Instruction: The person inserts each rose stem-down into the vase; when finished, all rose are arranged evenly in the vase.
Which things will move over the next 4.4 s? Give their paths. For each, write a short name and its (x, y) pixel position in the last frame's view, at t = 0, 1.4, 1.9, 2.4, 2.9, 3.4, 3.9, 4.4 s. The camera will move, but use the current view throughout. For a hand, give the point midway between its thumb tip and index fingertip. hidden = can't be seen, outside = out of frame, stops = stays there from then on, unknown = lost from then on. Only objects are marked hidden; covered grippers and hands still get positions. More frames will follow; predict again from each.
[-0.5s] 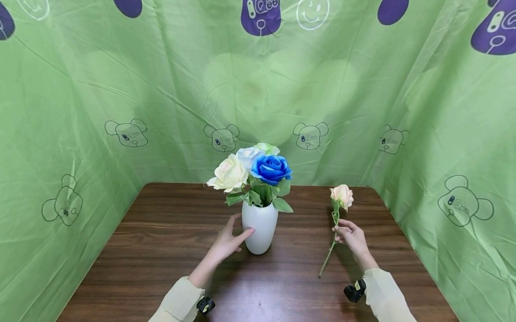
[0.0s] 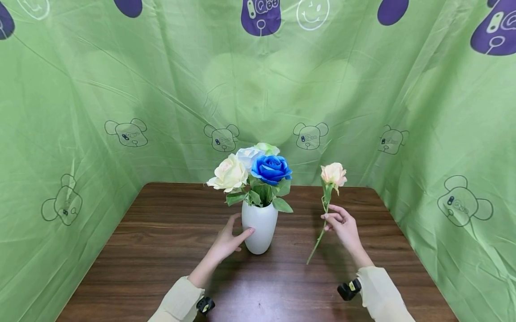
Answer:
peach rose: (328, 195) (348, 151) (313, 157) (279, 152) (261, 178) (259, 187) (260, 184) (259, 189)
right hand: (329, 213) (326, 173) (293, 181) (273, 183) (262, 202) (261, 201) (264, 199) (262, 203)

